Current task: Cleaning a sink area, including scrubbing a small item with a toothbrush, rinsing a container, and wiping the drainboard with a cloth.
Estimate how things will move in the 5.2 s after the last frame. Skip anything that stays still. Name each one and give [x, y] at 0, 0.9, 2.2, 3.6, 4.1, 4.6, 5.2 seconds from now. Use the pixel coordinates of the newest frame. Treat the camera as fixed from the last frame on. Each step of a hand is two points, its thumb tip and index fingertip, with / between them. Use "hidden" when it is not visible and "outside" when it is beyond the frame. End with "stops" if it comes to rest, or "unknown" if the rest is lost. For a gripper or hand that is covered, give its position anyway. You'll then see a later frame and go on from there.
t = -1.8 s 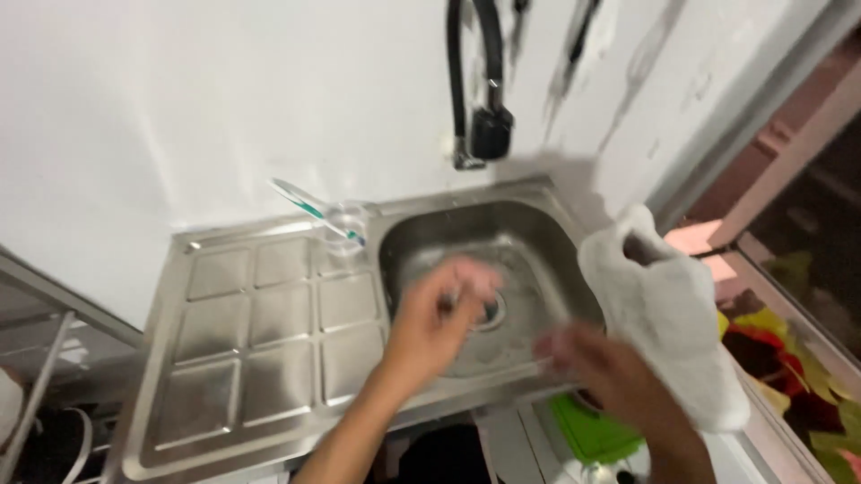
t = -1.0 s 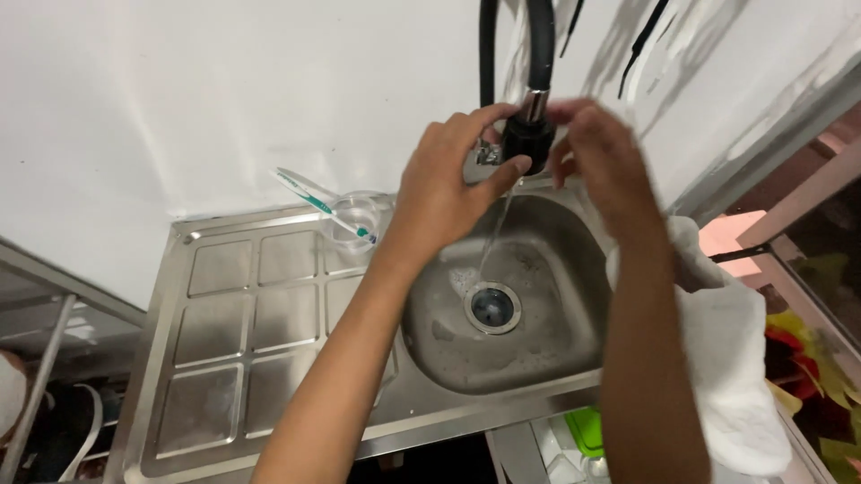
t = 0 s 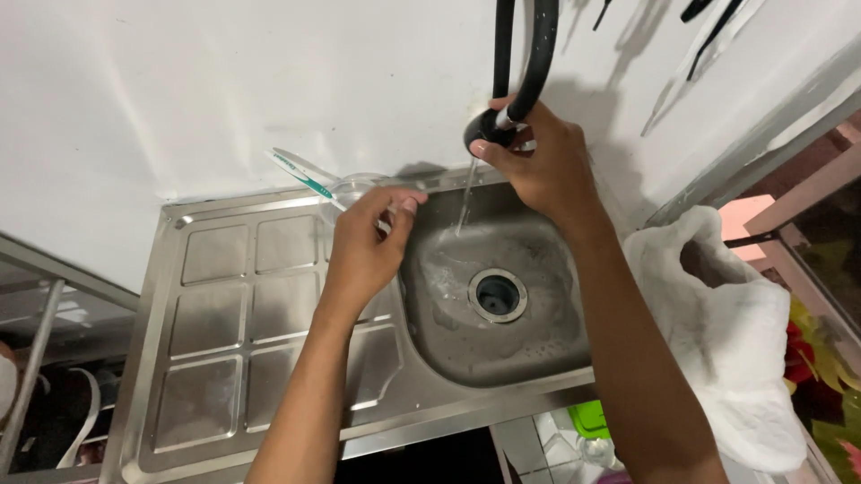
black flexible faucet with spray head: [538, 65] [464, 82] [453, 103] [463, 137] [469, 149] [548, 164] [588, 146]
left hand: [409, 203]/[424, 199] [356, 192]/[377, 193] [324, 186]/[347, 184] [320, 188]/[344, 185] [322, 187]/[345, 184] [360, 205]/[382, 205] [406, 217]/[428, 220]
right hand: [479, 148]/[496, 108] [405, 151]/[431, 119] [394, 167]/[419, 146] [403, 210]/[423, 174] [411, 224]/[431, 214] [528, 276]/[528, 261] [597, 239]/[608, 227]

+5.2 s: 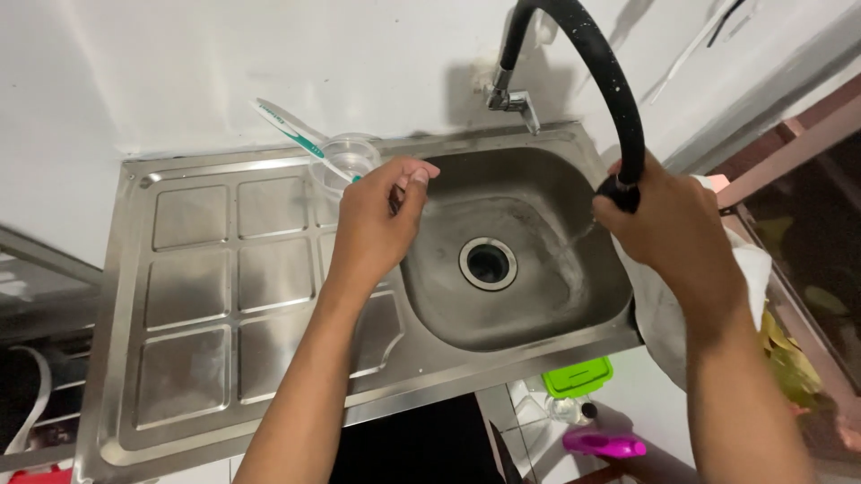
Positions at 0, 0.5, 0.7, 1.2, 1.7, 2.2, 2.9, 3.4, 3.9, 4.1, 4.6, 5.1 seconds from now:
black flexible faucet with spray head: [620, 101] [624, 82] [620, 79] [611, 76] [589, 84] [557, 86] outside [615, 20] outside [579, 18] stops
chrome faucet lever: [529, 114] [529, 114] [529, 114] [529, 114] [529, 114] [529, 114] [529, 114] [529, 114] [529, 114] [529, 114] [529, 114] [524, 90]
left hand: [416, 174]/[437, 179] [426, 177]/[443, 177] [429, 176]/[445, 178] [428, 178]/[444, 179] [429, 179]/[445, 180] [422, 179]/[438, 179] [437, 188]/[449, 185] [559, 7]/outside outside [549, 56]/[541, 27] [486, 198]/[489, 171] [496, 197]/[507, 158]
right hand: [605, 202]/[614, 191] [606, 162]/[618, 134] [594, 150]/[609, 125] [567, 149]/[575, 129] [535, 168]/[537, 151] [532, 173]/[512, 179] [640, 50]/[576, 101] [526, 120]/[533, 113] [514, 131]/[528, 137] [519, 167]/[530, 132] [531, 182]/[530, 180] [516, 79]/[517, 74]

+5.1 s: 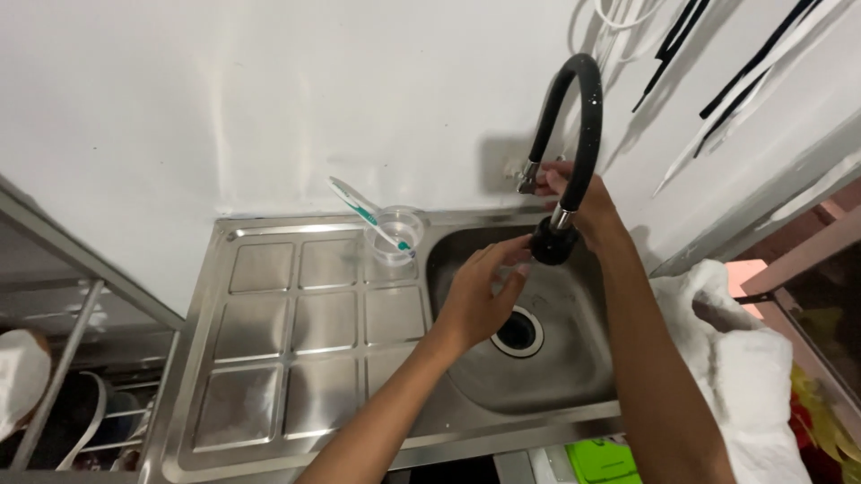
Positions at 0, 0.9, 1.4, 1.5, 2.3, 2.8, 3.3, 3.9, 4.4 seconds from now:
navy blue cloth: hidden hidden hidden hidden hidden outside outside [317, 442] [352, 401]
left hand: [521, 269]/[531, 237] [511, 270]/[519, 247] [405, 257]/[396, 221] [410, 252]/[397, 219] [439, 346]/[457, 304] outside outside [314, 449]/[311, 397] [377, 392]/[375, 334]
right hand: [542, 173]/[543, 167] [552, 225]/[573, 187] [495, 338]/[495, 335] [496, 343]/[496, 337] [514, 363]/[498, 310] [226, 408]/[203, 404] [86, 459]/[53, 422] [381, 378]/[393, 335] [373, 374]/[385, 330]

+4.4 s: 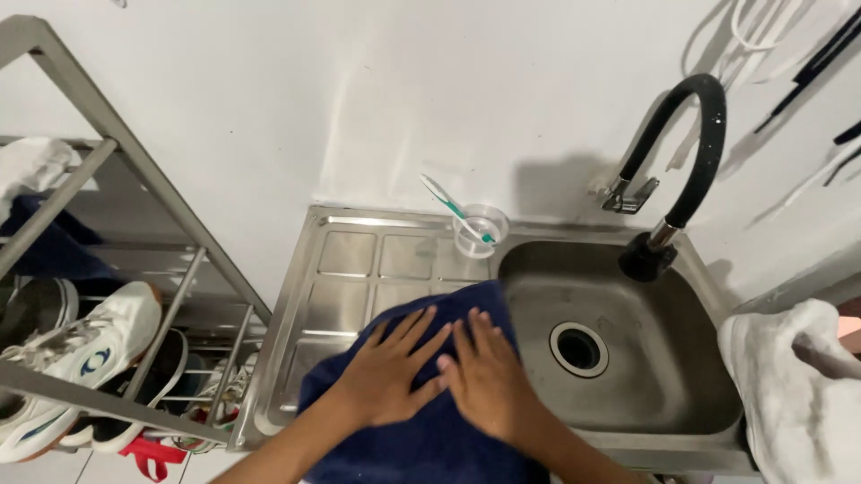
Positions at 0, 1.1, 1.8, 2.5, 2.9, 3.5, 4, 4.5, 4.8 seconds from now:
navy blue cloth: [424, 383] [353, 268] [479, 409] [562, 425] [621, 413] [548, 229] [567, 225] [692, 237] [703, 262]
left hand: [447, 379]/[448, 325] [353, 268]/[345, 240] outside/[480, 404] [547, 408]/[552, 390] [545, 422]/[564, 408] [419, 415]/[413, 351] [411, 408]/[410, 350] stops
right hand: [443, 362]/[456, 322] [353, 258]/[363, 235] [492, 450]/[502, 401] [597, 452]/[608, 393] [625, 411]/[650, 358] [570, 251]/[541, 241] [580, 248]/[552, 230] [659, 244]/[654, 246] [665, 242]/[667, 246]

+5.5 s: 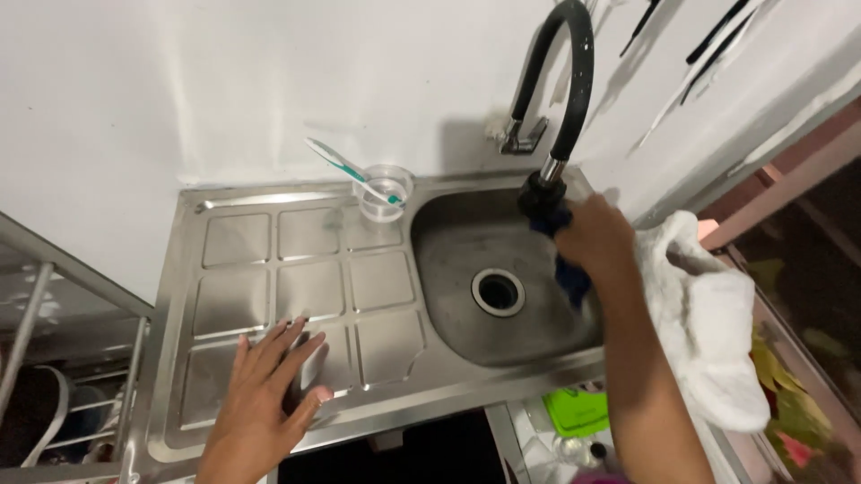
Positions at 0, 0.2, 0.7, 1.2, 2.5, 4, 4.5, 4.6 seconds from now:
navy blue cloth: [568, 255] [578, 369] [416, 369] [298, 260] outside [353, 397] stops
left hand: [327, 392]/[321, 338] [330, 397]/[322, 342] [225, 421]/[285, 345] outside/[137, 392] outside [164, 433]/[219, 372] [181, 396]/[264, 344] [156, 401]/[226, 347]
right hand: [569, 231]/[568, 220] [585, 362]/[566, 324] [394, 438]/[376, 377] [247, 272]/[238, 238] outside/[397, 479] [441, 311]/[408, 289] [443, 309]/[378, 317] [459, 304]/[400, 304]

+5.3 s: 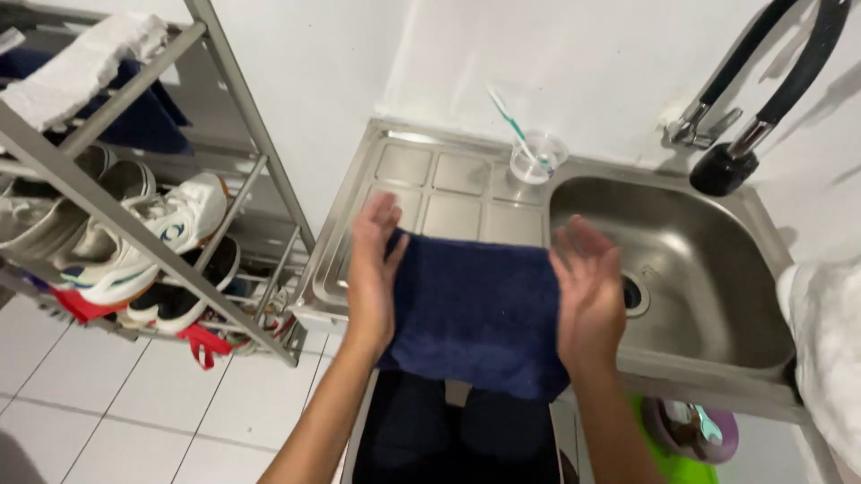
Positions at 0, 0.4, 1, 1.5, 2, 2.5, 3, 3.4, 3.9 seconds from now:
navy blue cloth: [471, 312] [465, 295] [468, 296] [467, 302] [467, 302] [467, 302] [467, 302] [467, 302] [466, 292]
left hand: [380, 234]/[384, 203] [464, 319]/[452, 259] [454, 378]/[451, 263] [436, 349]/[445, 282] [417, 323]/[433, 263] [416, 337]/[428, 269] [369, 320]/[425, 280] [428, 391]/[436, 262] [437, 364]/[426, 249]
right hand: [609, 255]/[580, 229] [460, 360]/[472, 281] [474, 373]/[495, 276] [526, 372]/[522, 298] [521, 350]/[531, 287] [532, 348]/[552, 284] [543, 344]/[524, 306] [498, 404]/[536, 287] [489, 371]/[521, 276]

